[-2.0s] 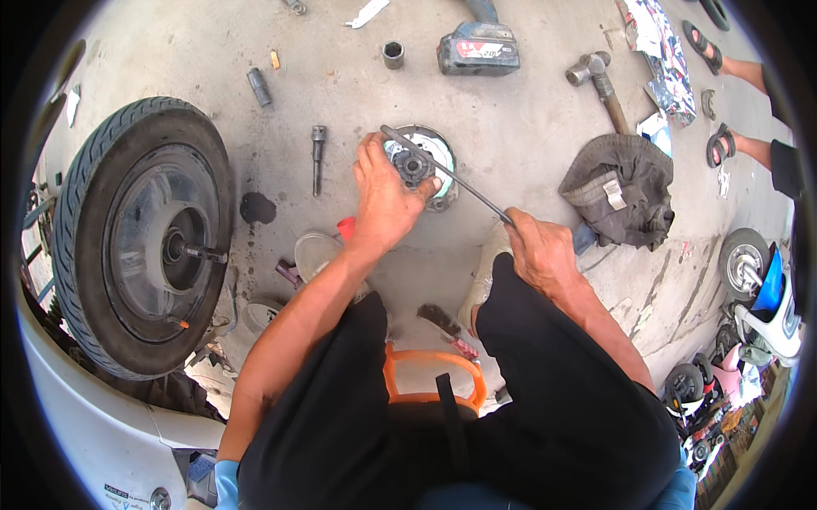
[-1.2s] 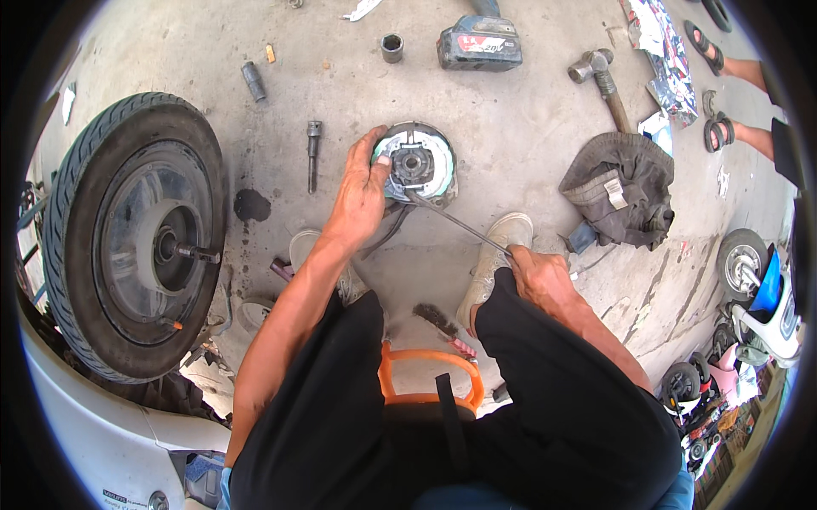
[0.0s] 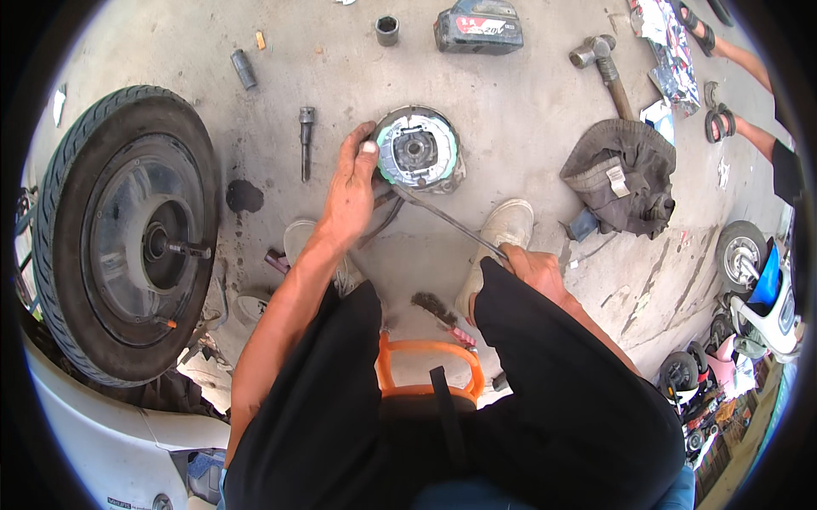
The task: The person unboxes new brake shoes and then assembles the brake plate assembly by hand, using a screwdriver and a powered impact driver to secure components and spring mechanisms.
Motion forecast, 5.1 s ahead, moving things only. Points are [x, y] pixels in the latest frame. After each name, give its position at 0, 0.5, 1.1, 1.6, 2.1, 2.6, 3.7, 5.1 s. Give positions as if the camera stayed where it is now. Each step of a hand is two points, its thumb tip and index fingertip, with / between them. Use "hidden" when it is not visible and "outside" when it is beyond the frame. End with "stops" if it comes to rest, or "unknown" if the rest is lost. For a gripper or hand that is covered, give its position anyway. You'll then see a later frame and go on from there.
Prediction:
round dark brake plate with brake shoes: [417, 150] [419, 154] [416, 80] hidden hidden hidden hidden hidden
long open-ended wrench: [453, 223] [537, 196] [551, 208] [567, 221] stops
left hand: [367, 144]/[370, 129] [400, 160]/[376, 138] [279, 97]/[343, 76] unknown
right hand: [501, 273]/[504, 255] [536, 251]/[534, 249] [652, 251]/[620, 85] unknown

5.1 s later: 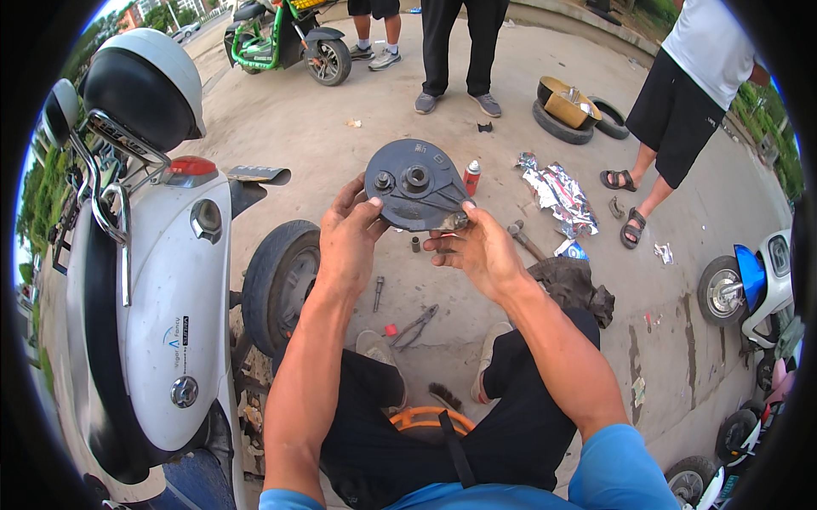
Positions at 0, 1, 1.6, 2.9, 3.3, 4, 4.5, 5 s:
round dark brake plate with brake shoes: [416, 186] [425, 192] [431, 199] [472, 256] [440, 291] stops
metal brake lever arm: [367, 211] [367, 211] [367, 211] [367, 211] [367, 211] [368, 220] [437, 281] [425, 293]
left hand: [375, 200]/[371, 177] [374, 204]/[383, 183] [380, 205]/[393, 192] [371, 206]/[383, 193] [381, 262]/[381, 258] [371, 235]/[368, 234] [446, 305]/[440, 297] [438, 312]/[430, 305]
right hand: [470, 200]/[439, 217] [475, 200]/[458, 201] [490, 190]/[477, 201] [498, 241]/[497, 241] [466, 285]/[463, 289] [485, 286]/[484, 280] [448, 287]/[444, 291] [440, 290]/[438, 294]

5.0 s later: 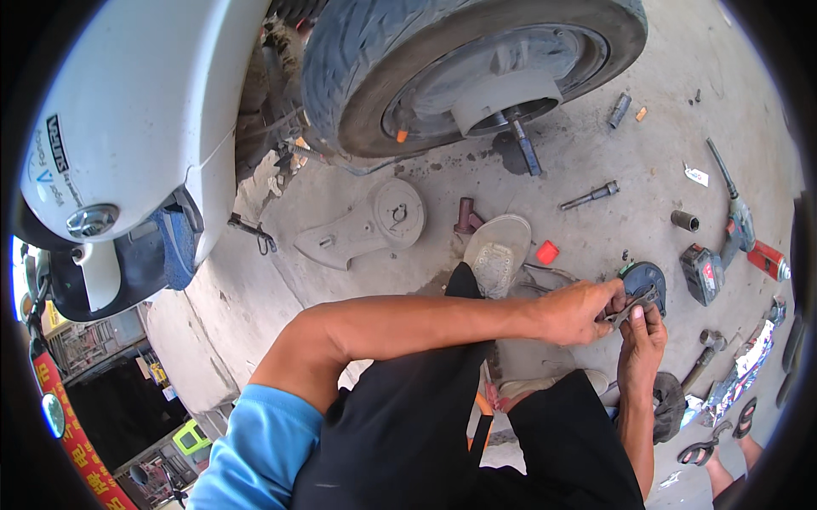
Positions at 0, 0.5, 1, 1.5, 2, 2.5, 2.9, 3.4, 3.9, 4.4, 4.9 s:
metal brake lever arm: [629, 306] [635, 337] [634, 358] [642, 356] [638, 359] [640, 361] [637, 356] [639, 355] [636, 355] [635, 353] [638, 337]
small wire return spring: [398, 214] [398, 214] [471, 236] [550, 262] [620, 288] [614, 289] [618, 295] [617, 295] hidden hidden hidden
left hand: [606, 330]/[612, 307] [578, 280]/[582, 266] [405, 218]/[394, 208] [489, 216]/[492, 201] [618, 284]/[618, 278] [608, 286]/[619, 277] [605, 298]/[622, 285] [608, 297]/[618, 282] [606, 297]/[621, 282] [606, 296]/[617, 280] [615, 293]/[622, 281]
right hand: [637, 309]/[629, 303] [638, 337]/[634, 331] [629, 355]/[628, 345] [622, 352]/[622, 348] [605, 344]/[605, 344] [608, 347]/[605, 347] [609, 346]/[606, 342] [611, 346]/[609, 339] [609, 346]/[607, 337] [607, 344]/[606, 331] [606, 338]/[609, 316]

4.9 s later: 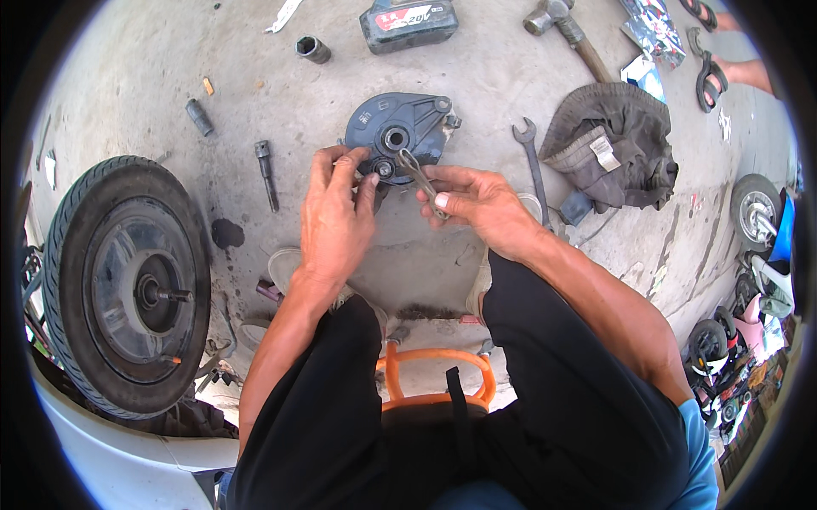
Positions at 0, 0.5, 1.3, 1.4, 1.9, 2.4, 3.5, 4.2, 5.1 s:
metal brake lever arm: [423, 182] [408, 181] [401, 186] [401, 184] [409, 185] [406, 184] [408, 189] [413, 191] [406, 188]
left hand: [376, 177]/[367, 160] [377, 171]/[375, 167] [372, 171]/[372, 163] [372, 171]/[373, 163] [376, 177]/[376, 170] [374, 177]/[374, 171] [368, 185]/[368, 177] [372, 203]/[366, 186] [366, 189]/[365, 179]
right hand: [439, 200]/[425, 174] [419, 214]/[413, 171] [420, 217]/[422, 181] [420, 217]/[422, 181] [434, 211]/[435, 177] [433, 209]/[435, 176] [447, 214]/[442, 171] [459, 202]/[454, 161] [447, 206]/[447, 169]

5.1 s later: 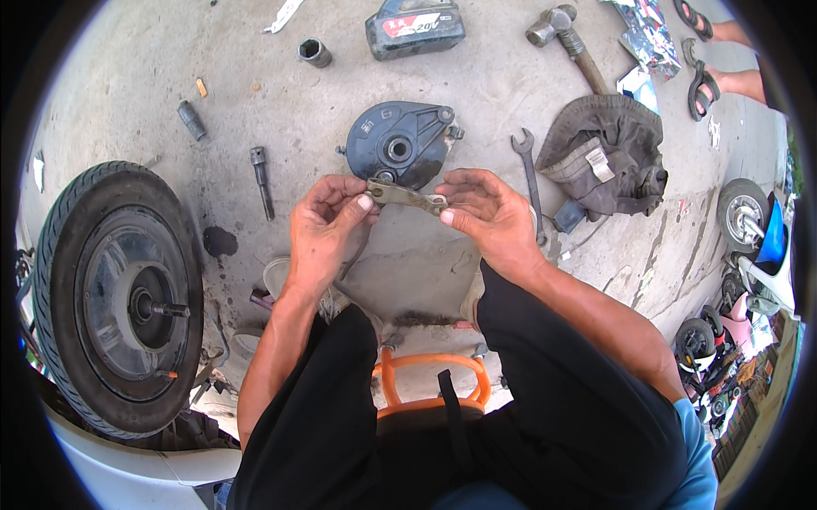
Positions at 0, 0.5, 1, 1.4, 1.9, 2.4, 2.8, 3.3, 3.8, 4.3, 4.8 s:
left hand: [366, 199]/[364, 188] [370, 190]/[369, 181] [377, 188]/[376, 180] [378, 186]/[377, 182] [380, 187]/[377, 190] [389, 179]/[379, 191] stops
right hand: [447, 216]/[447, 179] [443, 216]/[442, 186] [444, 216]/[442, 187] [440, 212]/[439, 190] [439, 207]/[436, 191] [436, 207]/[435, 191] [438, 209]/[437, 189] [434, 214]/[432, 198] [433, 213]/[432, 198] [427, 215]/[426, 200] [423, 206]/[426, 200]

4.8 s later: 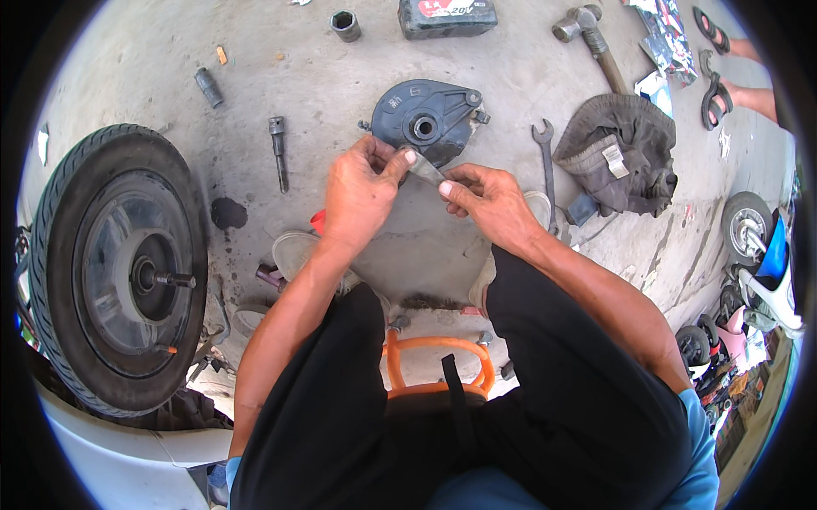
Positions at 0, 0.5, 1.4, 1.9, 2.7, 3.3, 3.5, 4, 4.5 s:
long open-ended wrench: [549, 173] [549, 173] [549, 173] [543, 170] [534, 152] [485, 133] [474, 138] [487, 151] [538, 154]
metal brake lever arm: [428, 171] [424, 168] [429, 140] [429, 139] [428, 140] [434, 139] [430, 141] [433, 140] [433, 135]
left hand: [410, 154]/[395, 168] [411, 171]/[384, 157] [431, 134]/[435, 156] [434, 133]/[433, 163] [433, 135]/[436, 163] [434, 138]/[437, 163] [433, 134]/[435, 158] [433, 134]/[435, 160] [434, 146]/[429, 162]
right hand: [443, 187]/[444, 182] [440, 183]/[449, 187] [488, 156]/[499, 152] [540, 184]/[553, 172] [533, 173]/[533, 149] [501, 157]/[480, 123] [497, 161]/[475, 126] [507, 167]/[485, 136] [535, 175]/[540, 143]

